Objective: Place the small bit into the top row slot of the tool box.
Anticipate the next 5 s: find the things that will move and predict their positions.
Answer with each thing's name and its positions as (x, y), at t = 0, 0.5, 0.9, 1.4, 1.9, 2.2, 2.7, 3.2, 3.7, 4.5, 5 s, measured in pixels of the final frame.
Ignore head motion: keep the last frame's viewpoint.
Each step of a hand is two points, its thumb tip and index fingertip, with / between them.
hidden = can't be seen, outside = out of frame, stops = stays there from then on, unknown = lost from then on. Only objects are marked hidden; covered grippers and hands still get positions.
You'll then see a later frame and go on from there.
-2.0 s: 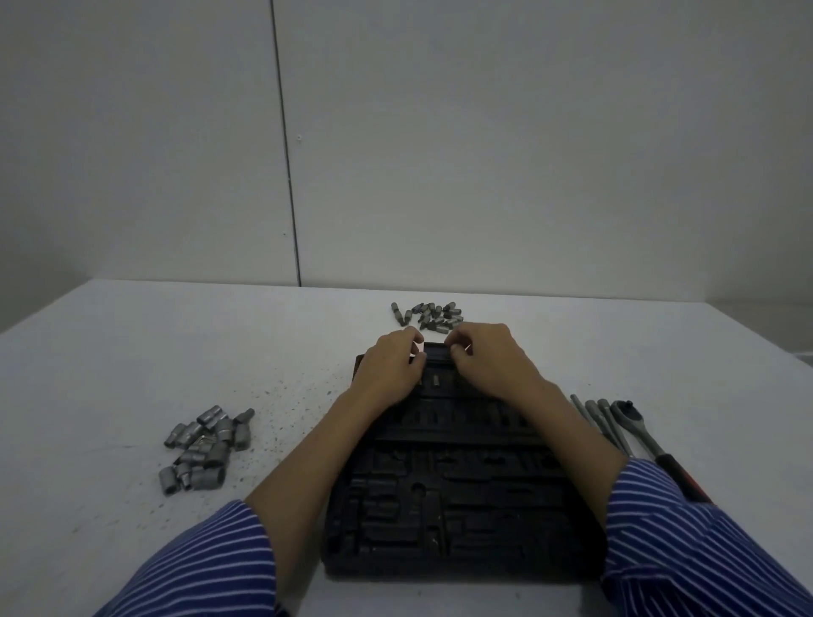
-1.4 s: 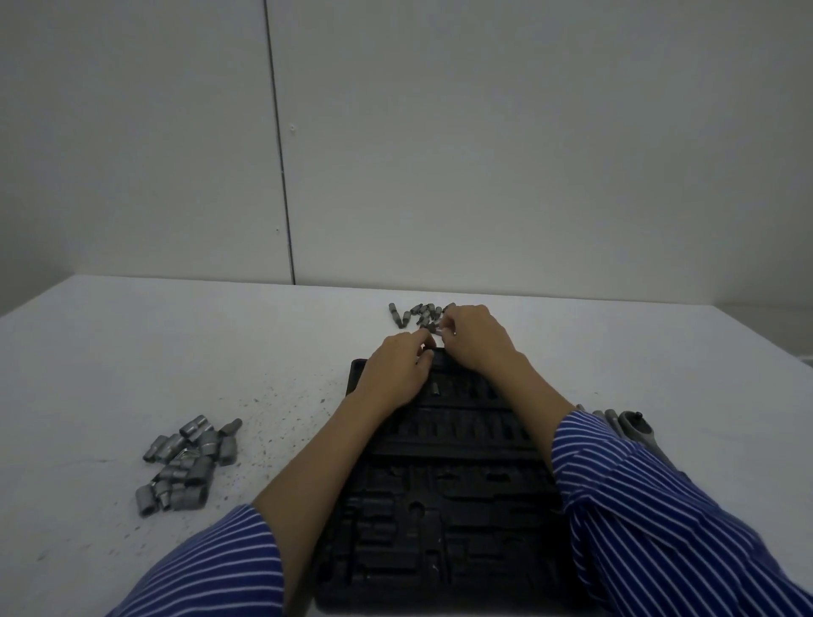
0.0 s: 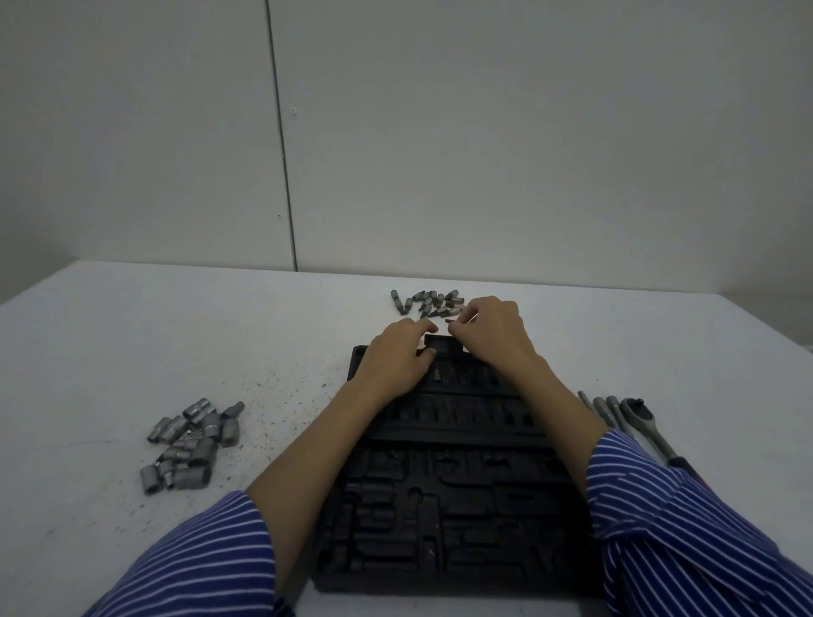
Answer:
small silver bit socket: (453, 322) (458, 354) (454, 362) (454, 369) (456, 366) (454, 367) (455, 374) stops
left hand: (433, 345)/(434, 326) (437, 355)/(431, 324) (435, 357)/(433, 326) (434, 356)/(431, 326) (435, 356)/(431, 325) (435, 356)/(431, 326) (436, 355)/(432, 325) (436, 355)/(431, 325) (436, 355)/(431, 326) (449, 338)/(442, 338) (449, 341)/(444, 338)
right hand: (456, 323)/(459, 326) (459, 352)/(460, 355) (452, 359)/(455, 356) (472, 360)/(451, 358) (456, 361)/(451, 365) (450, 365)/(453, 367) (476, 363)/(451, 370) (476, 361)/(456, 370) (477, 361)/(454, 368) (475, 325)/(465, 330) (463, 327)/(461, 317)

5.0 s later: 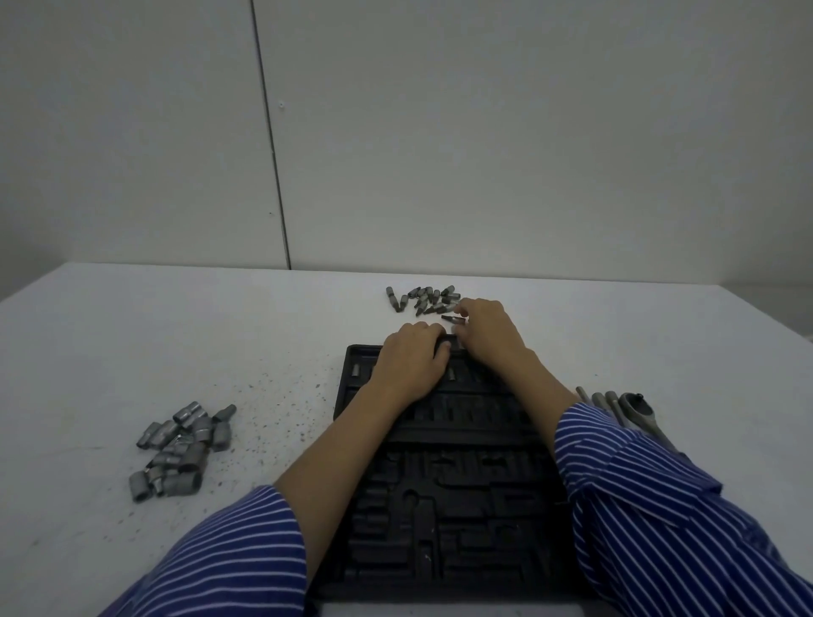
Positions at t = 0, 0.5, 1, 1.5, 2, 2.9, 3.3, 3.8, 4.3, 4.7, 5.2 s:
small silver bit socket: (453, 319) (453, 326) (462, 332) (469, 359) (465, 365) (472, 378) stops
left hand: (445, 338)/(440, 335) (445, 338)/(440, 334) (448, 350)/(442, 321) (448, 359)/(446, 331) (448, 359)/(443, 329) (452, 361)/(444, 329) (452, 361)/(445, 329) (452, 363)/(445, 329) (451, 363)/(445, 328) (451, 362)/(444, 328) (451, 355)/(443, 324)
right hand: (459, 323)/(457, 313) (456, 324)/(456, 324) (465, 328)/(465, 326) (471, 357)/(471, 356) (462, 353)/(466, 360) (496, 370)/(470, 369) (500, 374)/(469, 371) (498, 376)/(469, 371) (489, 367)/(461, 358) (488, 366)/(460, 359) (483, 359)/(457, 358)

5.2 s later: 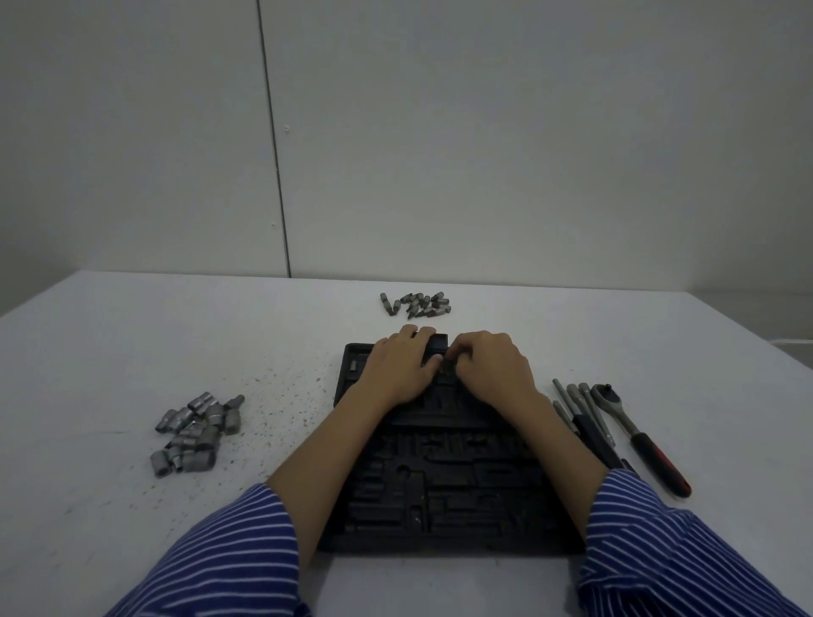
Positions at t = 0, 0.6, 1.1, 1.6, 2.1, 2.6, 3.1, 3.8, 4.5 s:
small silver bit socket: (442, 310) (442, 310) (434, 311) (437, 319) (447, 320) (467, 329) (468, 360) (473, 369) (473, 370)
left hand: (439, 352)/(432, 325) (432, 330)/(423, 339) (431, 333)/(427, 339) (430, 334)/(429, 337) (434, 335)/(429, 324) (443, 353)/(440, 335) (449, 363)/(449, 345) (450, 366)/(453, 351) (450, 365)/(454, 355)
right hand: (468, 354)/(445, 354) (459, 320)/(447, 318) (448, 319)/(435, 307) (447, 317)/(444, 298) (454, 319)/(450, 320) (471, 330)/(467, 330) (466, 356)/(470, 355) (486, 365)/(469, 360) (491, 365)/(472, 361)

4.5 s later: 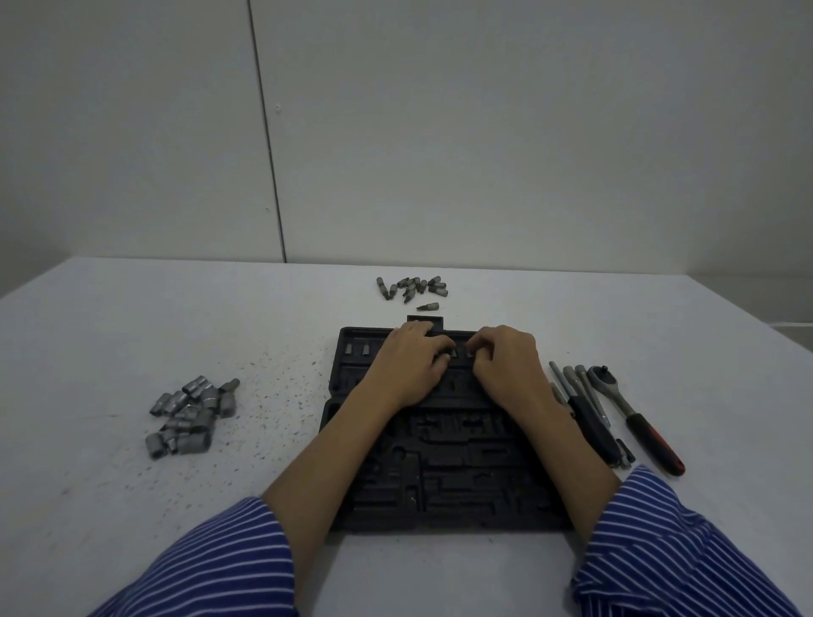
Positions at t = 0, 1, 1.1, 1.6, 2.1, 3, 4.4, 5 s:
small silver bit socket: (429, 307) (429, 307) (429, 307) (431, 306) (433, 306) (446, 313) (489, 352) (488, 353)
left hand: (447, 348)/(451, 338) (430, 321)/(433, 304) (428, 317)/(430, 302) (431, 302)/(429, 291) (426, 304)/(422, 301) (437, 306)/(442, 309) (463, 346)/(465, 335) (462, 344)/(463, 333)
right hand: (488, 347)/(469, 344) (457, 333)/(456, 318) (453, 334)/(455, 318) (450, 334)/(450, 326) (450, 333)/(449, 323) (461, 322)/(461, 299) (499, 349)/(485, 339) (507, 351)/(488, 344)

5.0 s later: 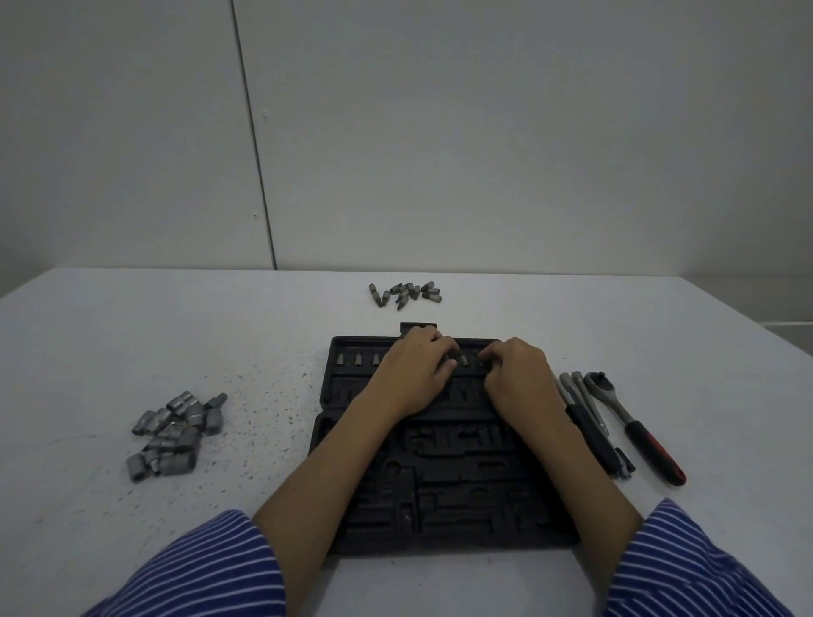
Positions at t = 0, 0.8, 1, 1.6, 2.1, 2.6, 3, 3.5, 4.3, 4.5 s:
small silver bit socket: (403, 300) (403, 300) (403, 300) (403, 300) (402, 300) (402, 300) (401, 300) (403, 306) (429, 308) (439, 315)
left hand: (456, 353)/(457, 341) (453, 354)/(454, 340) (452, 354)/(452, 340) (440, 341)/(439, 330) (400, 309)/(399, 307) (391, 306)/(392, 304) (386, 305)/(390, 306) (394, 295)/(397, 301) (421, 304)/(426, 299) (430, 306)/(434, 302)
right hand: (502, 359)/(483, 352) (500, 360)/(480, 352) (496, 358)/(479, 351) (464, 345)/(454, 339) (431, 331)/(433, 318) (433, 332)/(429, 314) (432, 333)/(428, 317) (433, 334)/(429, 316) (435, 315)/(431, 311) (442, 318)/(440, 316)

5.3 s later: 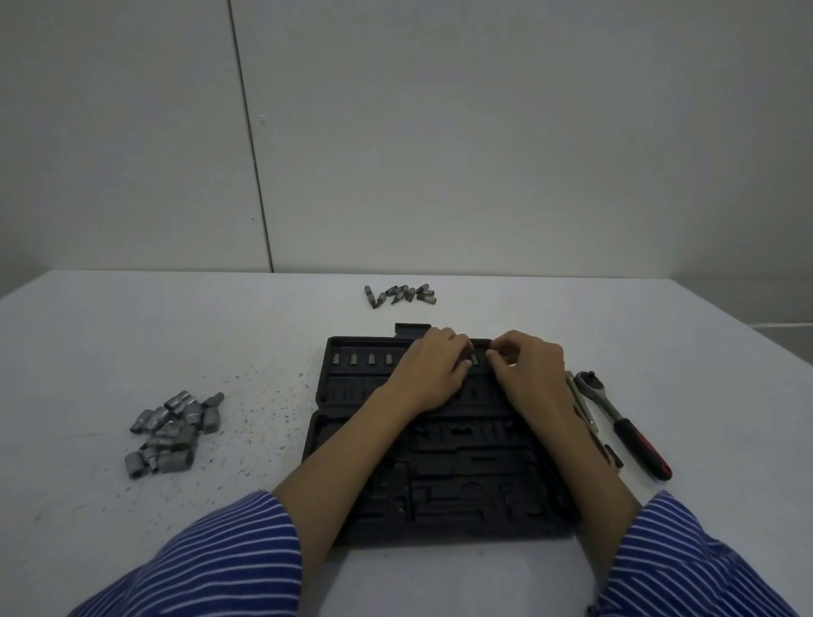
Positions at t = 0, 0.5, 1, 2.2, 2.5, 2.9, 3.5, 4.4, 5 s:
left hand: (469, 356)/(468, 343) (470, 358)/(472, 351) (469, 358)/(473, 353) (468, 360)/(472, 352) (469, 360)/(472, 352) (470, 359)/(473, 352) (462, 346)/(463, 333) (375, 319)/(371, 315) (365, 309)/(372, 292)
right hand: (491, 348)/(491, 345) (487, 353)/(483, 354) (506, 354)/(489, 352) (517, 364)/(493, 353) (517, 365)/(491, 353) (517, 366)/(492, 355) (501, 350)/(483, 347) (401, 326)/(403, 325) (399, 327)/(398, 323)

